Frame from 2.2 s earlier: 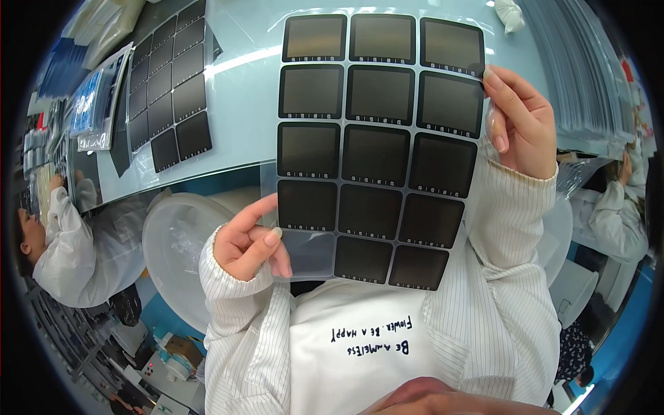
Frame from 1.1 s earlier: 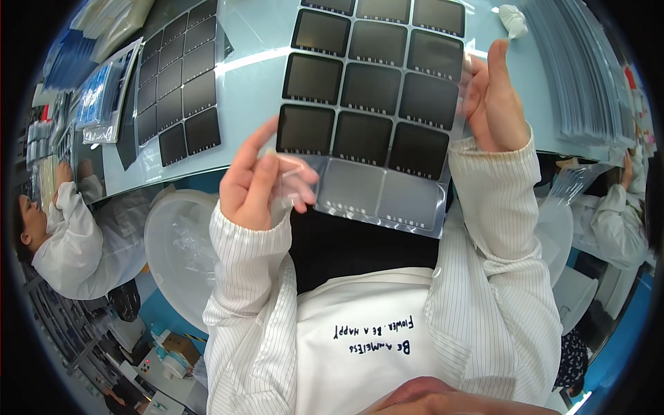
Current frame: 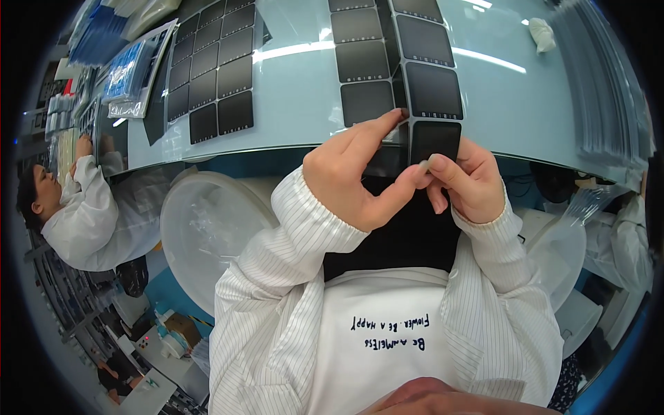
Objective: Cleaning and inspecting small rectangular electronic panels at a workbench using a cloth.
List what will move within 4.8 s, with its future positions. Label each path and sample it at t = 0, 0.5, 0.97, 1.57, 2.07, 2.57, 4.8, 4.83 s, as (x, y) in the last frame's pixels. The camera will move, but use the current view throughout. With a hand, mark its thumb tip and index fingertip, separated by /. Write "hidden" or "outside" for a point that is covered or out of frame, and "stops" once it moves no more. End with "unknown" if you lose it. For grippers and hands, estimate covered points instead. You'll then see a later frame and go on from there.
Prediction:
clear film sheet of black panels: (389, 67) (407, 66) (392, 52) (394, 49) (394, 49) (391, 48) (378, 71) (379, 71)
crumpled white cloth: (542, 34) (542, 34) (542, 34) (542, 34) (508, 35) (461, 41) (345, 138) (349, 148)
small black rectangular panel: (386, 158) (360, 124) (272, 196) hidden hidden hidden hidden hidden
small black rectangular panel: (435, 142) (469, 149) (447, 130) (446, 132) (446, 132) (443, 130) (432, 192) (434, 191)
left hand: (409, 165)/(393, 110) (329, 117)/(335, 148) (247, 181)/(255, 197) (240, 139)/(246, 145) (372, 148)/(390, 154) (374, 145)/(392, 163) (388, 212)/(395, 221) (387, 213)/(396, 221)
right hand: (436, 157)/(423, 154) (470, 154)/(466, 133) (447, 142)/(471, 103) (555, 92)/(561, 79) (528, 28)/(539, 27) (451, 76)/(445, 50) (390, 134)/(374, 104) (390, 155)/(370, 127)

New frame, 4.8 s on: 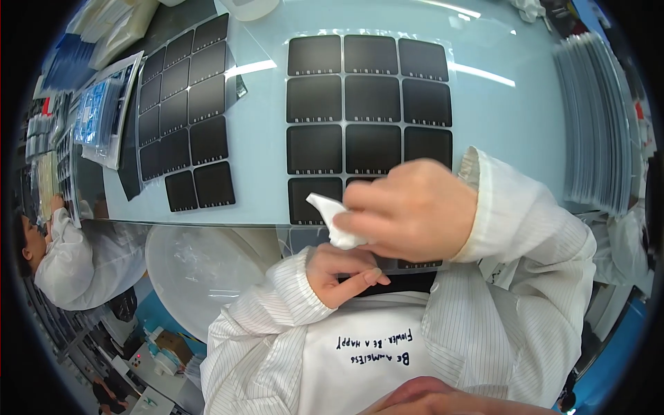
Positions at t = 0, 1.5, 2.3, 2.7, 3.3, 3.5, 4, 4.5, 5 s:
clear film sheet of black panels: (371, 148) (356, 180) (369, 161) (341, 197) (127, 297) (125, 287) (134, 282) (146, 223) (148, 189)
clear film sheet of black panels: (175, 112) (175, 112) (175, 112) (175, 112) (175, 112) (173, 114) (205, 141) (445, 59) (423, 67)
crumpled white cloth: (336, 220) (289, 132) (525, 83) (541, 105) stops
small black rectangular panel: (419, 264) (416, 243) (414, 263) (390, 302) (190, 375) (194, 360) (206, 359) (213, 303) (212, 291)
left hand: (373, 275)/(381, 280) (371, 282)/(381, 270) (279, 238)/(333, 227) (286, 254)/(315, 264) (109, 303)/(120, 290) (101, 294)/(109, 282) (86, 276)/(90, 261) (91, 248)/(94, 229) (79, 246)/(87, 248)
right hand: (376, 224)/(357, 202) (303, 143)/(291, 114) (520, 79)/(529, 68) (544, 71)/(534, 44) (210, 127)/(239, 104) (218, 103)/(244, 105) (252, 152)/(262, 155) (507, 87)/(516, 96) (498, 112)/(504, 108)

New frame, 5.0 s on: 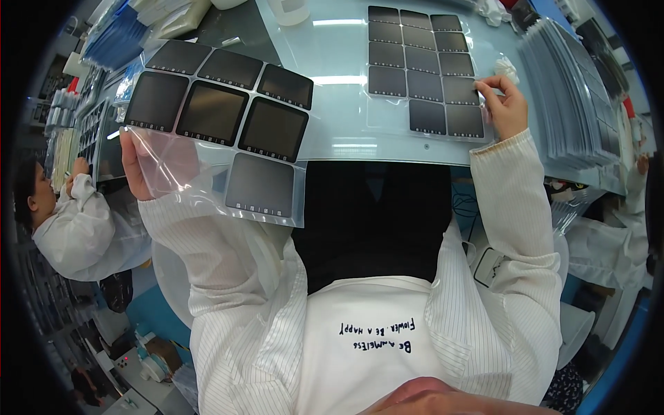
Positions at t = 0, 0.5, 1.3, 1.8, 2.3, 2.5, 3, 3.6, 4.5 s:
clear film sheet of black panels: (215, 114) (224, 121) (260, 130) (260, 145) (257, 156) (251, 152) (244, 133) (266, 125) (249, 100)
small black rectangular panel: (261, 185) (297, 194) (286, 189) (280, 193) (287, 208) (300, 212) (300, 195) (404, 39) (376, 111)
left hand: (124, 138)/(140, 130) (111, 167)/(144, 183) (307, 231)/(300, 204) (260, 217)/(292, 210) (247, 222)/(298, 222) (267, 227)/(306, 233) (292, 219)/(314, 218) (267, 211)/(298, 218) (226, 167)/(233, 140)
right hand: (476, 87)/(480, 86) (334, 233)/(327, 194) (322, 250)/(317, 202) (313, 236)/(314, 197) (319, 258)/(315, 213) (318, 253)/(324, 192) (320, 215)/(315, 191) (426, 41)/(422, 34) (382, 123)/(383, 110)

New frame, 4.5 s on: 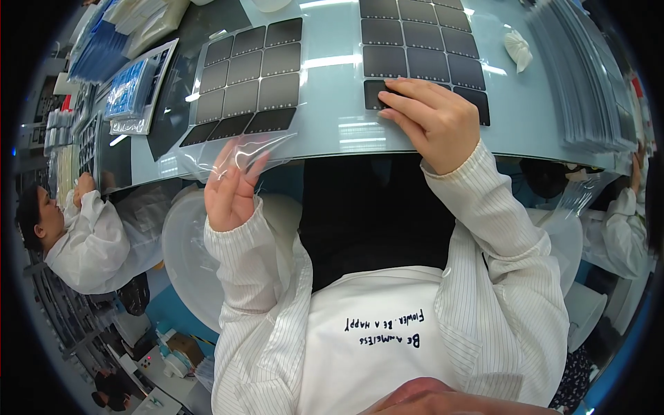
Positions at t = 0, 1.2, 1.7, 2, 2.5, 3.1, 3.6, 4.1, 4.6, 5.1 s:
clear film sheet of black panels: (242, 99) (239, 99) (218, 77) (207, 84) stops
clear film sheet of black panels: (423, 41) (423, 41) (423, 41) (423, 41) (423, 41) (419, 40) (413, 63) (412, 63) (412, 39) (475, 25)
small black rectangular panel: (384, 94) (383, 97) (384, 95) (384, 93) (384, 93) (383, 100) (370, 94) (369, 94) (372, 94) (478, 107)
left hand: (228, 171)/(233, 138) (233, 170)/(214, 148) (211, 132)/(176, 122) (204, 146)/(164, 137) (181, 138)/(229, 140) (349, 119)/(364, 102) (372, 124)/(372, 87) (376, 155)/(379, 109) (360, 141)/(346, 73) (332, 120)/(331, 72)
right hand: (391, 109)/(392, 95) (389, 117)/(390, 100) (381, 132)/(378, 106) (438, 106)/(428, 97) (389, 160)/(378, 126) (535, 128)/(518, 106) (507, 120)/(496, 101) (481, 112)/(481, 98) (455, 125)/(467, 97) (559, 88)/(565, 78)

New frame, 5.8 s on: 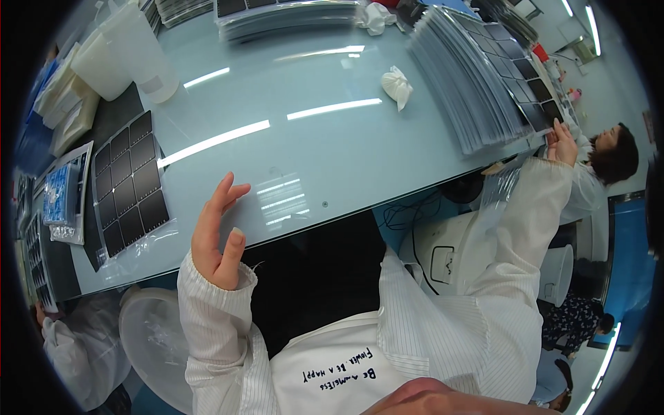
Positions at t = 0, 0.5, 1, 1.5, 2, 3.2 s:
clear film sheet of black panels: (510, 64) (496, 60) stops
clear film sheet of black panels: (280, 4) (280, 4) outside (258, 12) (262, 217) (288, 240)
small black rectangular panel: hidden hidden hidden hidden (233, 139) (239, 217)
small black rectangular panel: hidden hidden hidden hidden (274, 139) (309, 189)
left hand: (240, 232)/(228, 177) (236, 227)/(228, 175) (241, 223)/(236, 180) (230, 213)/(234, 175) (171, 187)/(228, 173) (218, 260)/(195, 222)
right hand: (557, 120)/(558, 122) (559, 104)/(560, 103) (267, 19)/outside (308, 15)/(296, 5) (353, 207)/(339, 205) (403, 183)/(397, 173)

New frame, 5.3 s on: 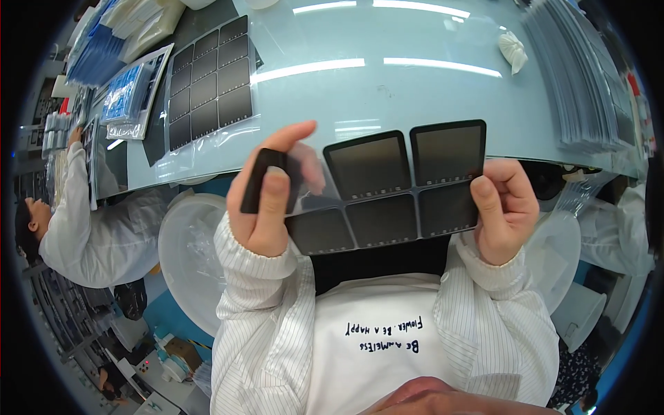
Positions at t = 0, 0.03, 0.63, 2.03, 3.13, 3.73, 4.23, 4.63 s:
clear film sheet of black panels: (382, 207) (378, 208) (386, 206) (384, 234) (348, 190) (360, 191) (380, 145) (376, 149)
small black rectangular panel: (266, 182) (261, 182) (288, 180) (319, 221) (215, 197) (217, 199) (229, 201) (225, 200)
small black rectangular panel: (368, 166) (365, 167) (364, 177) (342, 201) hidden hidden hidden hidden
left hand: (294, 179)/(312, 129) (284, 175)/(301, 126) (339, 192)/(319, 145) (362, 215)/(353, 182) (238, 182)/(247, 165) (236, 189)/(251, 165) (261, 196)/(255, 157) (254, 191)/(244, 140)
right hand: (476, 179)/(479, 174) (475, 181)/(477, 176) (473, 187)/(477, 183) (443, 217)/(451, 208) (445, 194)/(462, 170) (477, 179)/(485, 164) (526, 134)/(527, 123) (529, 138)/(515, 116)

